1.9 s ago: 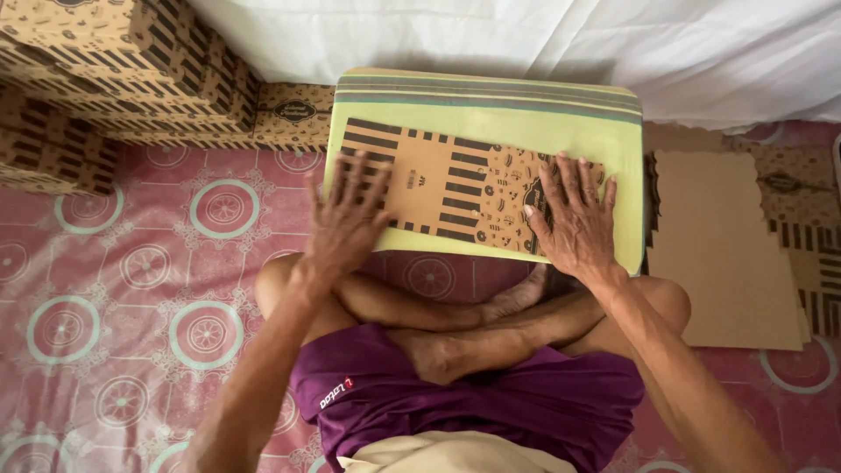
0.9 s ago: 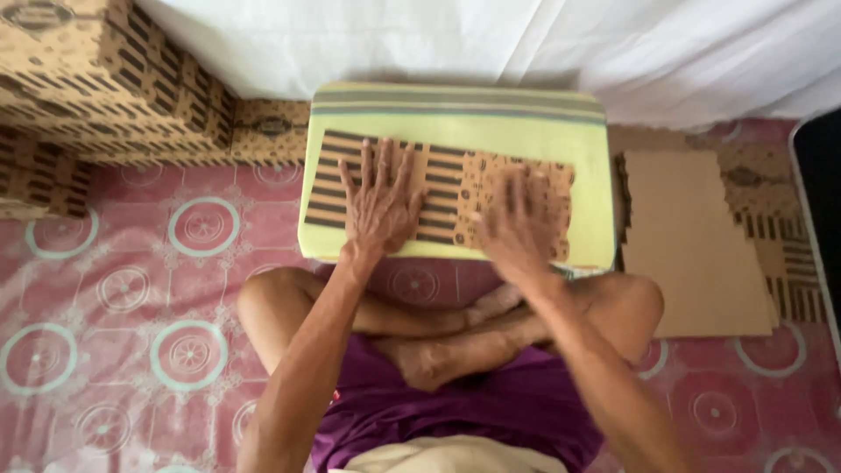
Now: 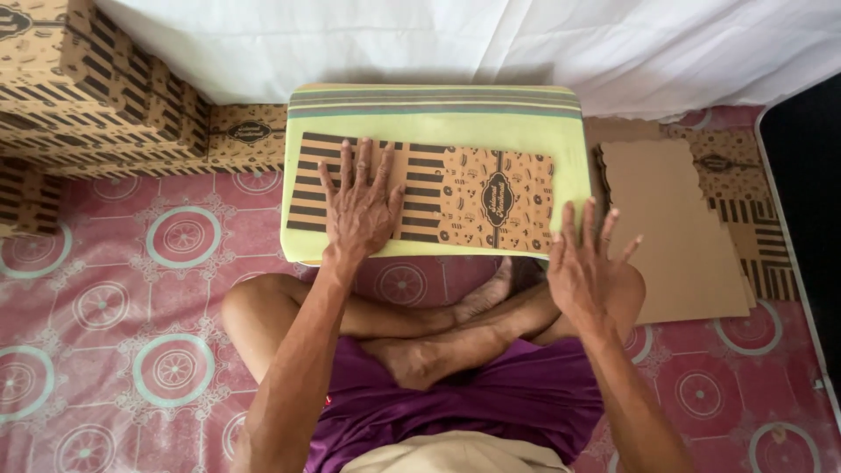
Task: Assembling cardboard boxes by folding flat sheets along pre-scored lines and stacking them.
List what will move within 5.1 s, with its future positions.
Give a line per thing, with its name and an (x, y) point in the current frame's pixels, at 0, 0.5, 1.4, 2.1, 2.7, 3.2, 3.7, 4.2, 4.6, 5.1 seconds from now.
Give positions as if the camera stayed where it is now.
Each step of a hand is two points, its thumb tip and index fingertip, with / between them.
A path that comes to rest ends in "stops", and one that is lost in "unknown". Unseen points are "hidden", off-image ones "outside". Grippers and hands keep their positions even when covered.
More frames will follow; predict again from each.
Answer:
left hand: (403, 183)/(391, 147) (401, 187)/(391, 147) (445, 137)/(414, 92) (329, 119)/(271, 85) (356, 147)/(331, 117) (384, 164)/(357, 133) (379, 211)/(351, 174) (411, 211)/(377, 173) (390, 236)/(354, 194) (397, 195)/(363, 152)
right hand: (560, 234)/(568, 201) (458, 193)/(471, 156) (478, 189)/(476, 151) (475, 191)/(480, 150) (485, 187)/(497, 153) (518, 193)/(535, 156) (514, 196)/(535, 157) (515, 197)/(535, 157) (516, 196)/(535, 157) (504, 191)/(520, 153)

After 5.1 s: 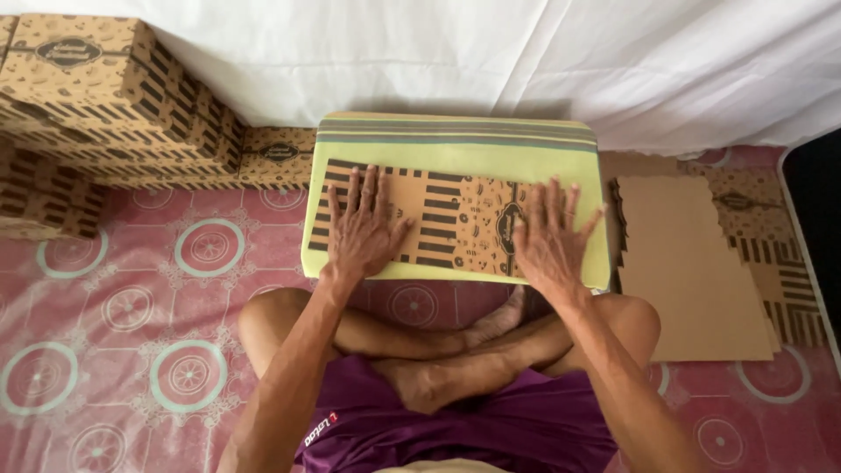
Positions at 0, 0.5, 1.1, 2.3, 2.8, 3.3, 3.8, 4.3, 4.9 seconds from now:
printed brown cardboard box blank: (440, 219) (439, 220) (438, 223) (438, 222) (440, 219) (439, 220) (436, 221) (436, 230) (443, 147)
left hand: (416, 217)/(386, 176) (412, 214)/(385, 174) (473, 223)/(453, 179) (387, 201)/(379, 169) (500, 230)/(503, 191) (375, 195)/(360, 160) (360, 182)/(350, 151) (343, 185)/(330, 174) (291, 132)/(273, 133)
right hand: (520, 219)/(537, 183) (453, 220)/(466, 179) (506, 226)/(519, 190) (482, 222)/(491, 181) (503, 222)/(507, 186) (502, 224)/(510, 186) (546, 217)/(540, 177) (542, 202)/(541, 188) (593, 149)/(590, 141)

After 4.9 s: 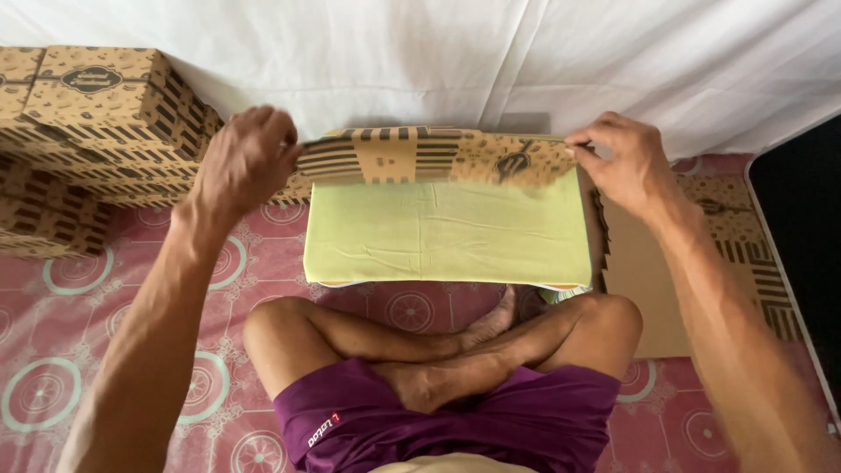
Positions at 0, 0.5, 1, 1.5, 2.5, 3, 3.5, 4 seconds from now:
printed brown cardboard box blank: (436, 156) (435, 218) stops
left hand: (300, 145)/(284, 145) (348, 313)/(337, 283) (369, 294)/(363, 271) (339, 291)/(340, 271) (342, 291)/(341, 273) (350, 255)/(349, 221) (347, 259)/(355, 230) (343, 279)/(350, 246)
right hand: (571, 155)/(567, 147) (496, 298)/(495, 287) (432, 293)/(428, 269) (438, 293)/(432, 266) (444, 295)/(436, 266) (436, 290)/(440, 258) (438, 290)/(435, 259) (446, 296)/(435, 261)

